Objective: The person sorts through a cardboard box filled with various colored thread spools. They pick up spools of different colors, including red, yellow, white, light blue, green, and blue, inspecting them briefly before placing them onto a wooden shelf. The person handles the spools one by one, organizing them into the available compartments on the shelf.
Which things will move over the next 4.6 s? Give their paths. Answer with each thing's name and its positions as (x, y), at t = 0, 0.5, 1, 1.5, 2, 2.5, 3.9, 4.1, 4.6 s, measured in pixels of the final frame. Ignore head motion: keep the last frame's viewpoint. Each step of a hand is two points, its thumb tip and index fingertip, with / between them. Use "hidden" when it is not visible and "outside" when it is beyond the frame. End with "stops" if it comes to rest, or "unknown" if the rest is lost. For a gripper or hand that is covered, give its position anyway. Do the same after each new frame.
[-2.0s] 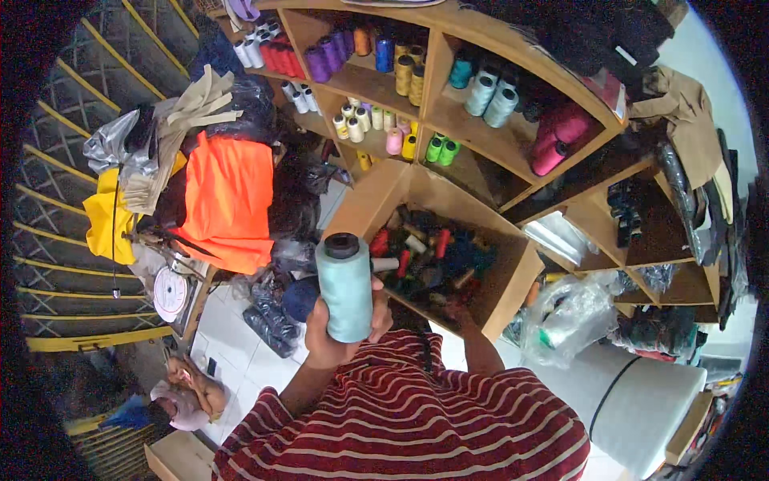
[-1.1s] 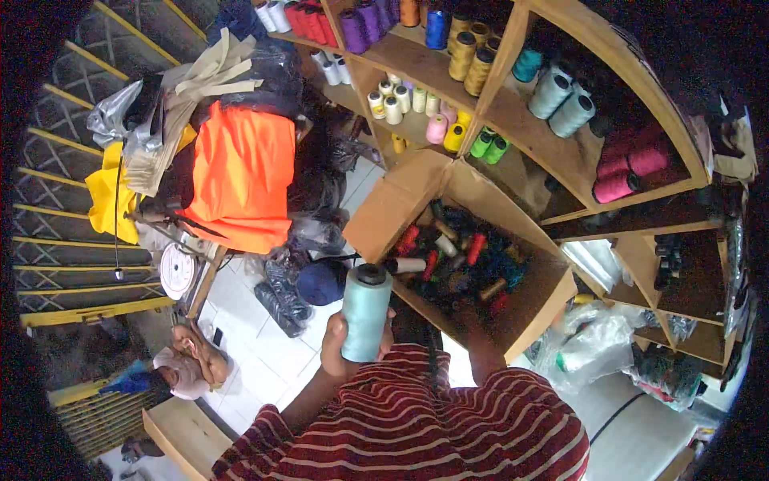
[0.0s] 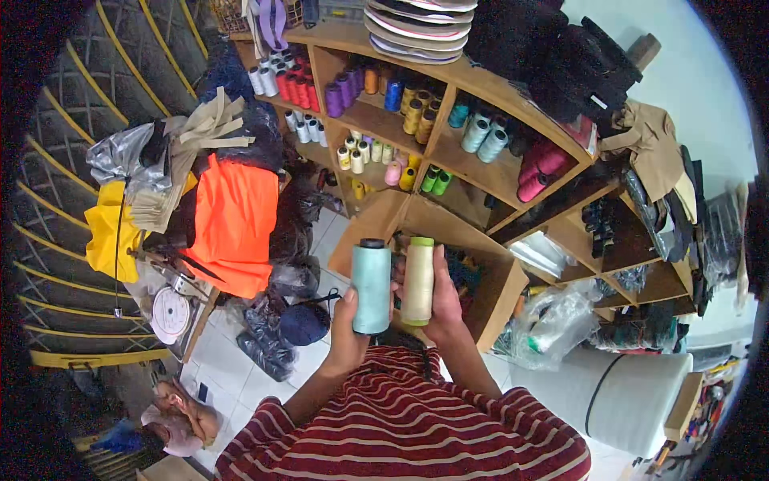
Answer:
light blue thread spool: (371, 286) (378, 284) (445, 199) (467, 146) stops
cream thread spool with green core: (418, 281) (419, 287) (464, 295) (482, 301) (479, 287) (420, 253) (384, 158) stops
left hand: (347, 288)/(386, 283) (365, 291)/(388, 282) (450, 212)/(438, 189) (469, 163)/(456, 141) (464, 213)/(455, 198) (424, 266)/(415, 242) (372, 190)/(367, 182) (381, 236)/(377, 231) (405, 325)/(400, 316)
right hand: (442, 248)/(405, 247) (446, 256)/(407, 261) (487, 271)/(461, 272) (504, 282)/(479, 282) (497, 269)/(481, 269) (429, 256)/(430, 242) (433, 329)/(435, 317) (433, 332)/(431, 326) (440, 342)/(438, 334)

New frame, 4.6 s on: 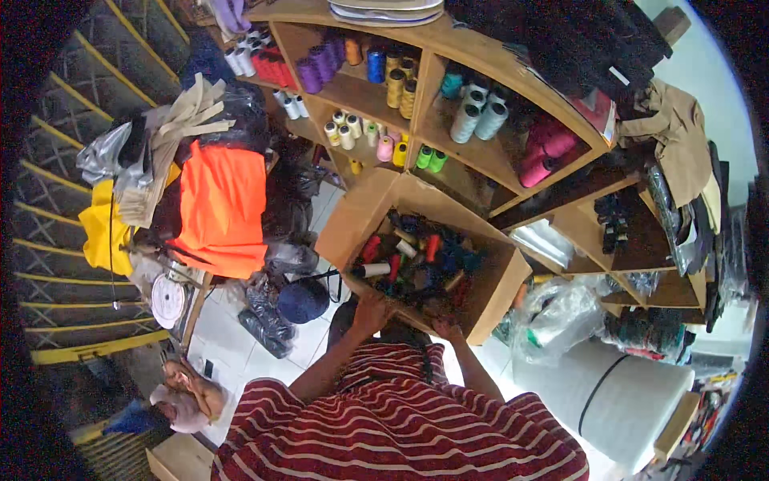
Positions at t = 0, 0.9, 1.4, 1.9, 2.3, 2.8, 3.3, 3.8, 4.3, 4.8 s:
navy thread spool: hidden hidden hidden hidden hidden (384, 276) (363, 279) (368, 287) (350, 293) (333, 274)
left hand: (393, 314)/(389, 305) (393, 314)/(389, 303) (394, 314)/(389, 304) (394, 318)/(388, 309) (394, 313)/(390, 304) (374, 281)/(386, 269) (344, 272)/(375, 268) (347, 284)/(374, 282) (332, 289)/(361, 284) (309, 272)/(346, 266)
right hand: (442, 323)/(439, 315) (439, 317)/(440, 306) (444, 289)/(450, 280) (430, 300)/(434, 290) (432, 290)/(437, 278) (398, 310)/(398, 287) (435, 292)/(439, 285) (422, 311)/(425, 304) (428, 294)/(433, 287) (394, 277)/(381, 266)

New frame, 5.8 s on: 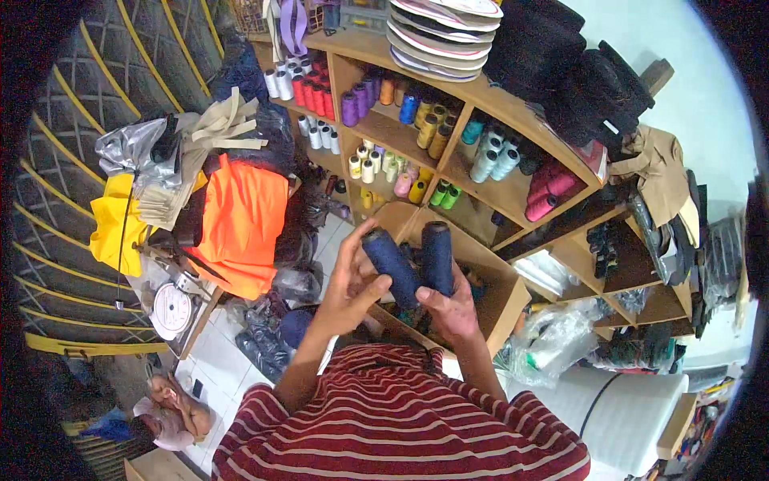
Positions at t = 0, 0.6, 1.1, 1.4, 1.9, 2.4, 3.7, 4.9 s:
navy thread spool: (390, 266) (404, 270) (397, 275) (400, 277) (390, 279) (404, 261) (396, 268) (411, 251)
navy thread spool: (437, 259) (443, 252) (434, 261) (442, 260) (427, 272) (439, 261) (465, 268) (475, 259)
left hand: (389, 277)/(368, 226) (399, 265)/(395, 257) (400, 233)/(392, 235) (405, 270)/(411, 254) (398, 253)/(395, 252) (397, 257)/(403, 234) (362, 229)/(356, 234) (399, 295)/(403, 296)
right hand: (414, 292)/(425, 261) (428, 276)/(434, 255) (413, 292)/(433, 262) (416, 294)/(436, 264) (408, 301)/(434, 270) (429, 278)/(425, 264) (427, 284)/(446, 267) (447, 273)/(451, 263)

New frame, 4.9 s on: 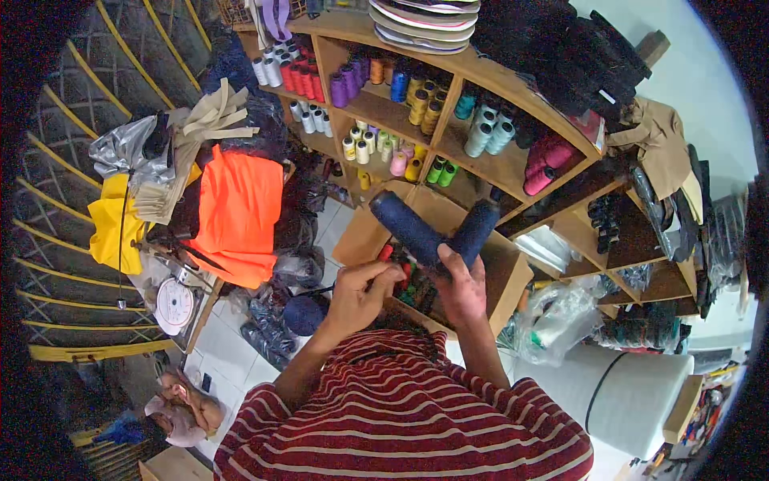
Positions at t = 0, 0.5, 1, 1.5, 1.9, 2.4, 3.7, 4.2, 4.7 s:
navy thread spool: (406, 227) (391, 238) (406, 249) (386, 259) (380, 240) (369, 252) (382, 259) (395, 269) (401, 278)
navy thread spool: (472, 233) (456, 240) (454, 239) (439, 247) (444, 239) (415, 235) (428, 242) (427, 261) (444, 259)
left hand: (395, 272)/(399, 274) (397, 266)/(391, 266) (400, 260)/(386, 258) (381, 224)/(382, 220) (375, 235)/(383, 221) (390, 241)/(383, 235) (378, 255)/(389, 235) (400, 273)/(398, 252) (407, 285)/(404, 266)
right hand: (443, 248)/(448, 238) (425, 254)/(440, 241) (421, 253)/(439, 231) (408, 266)/(425, 244) (417, 255)/(426, 244) (426, 259)/(419, 241) (433, 273)/(427, 248) (427, 283)/(426, 259) (439, 269)/(448, 258)

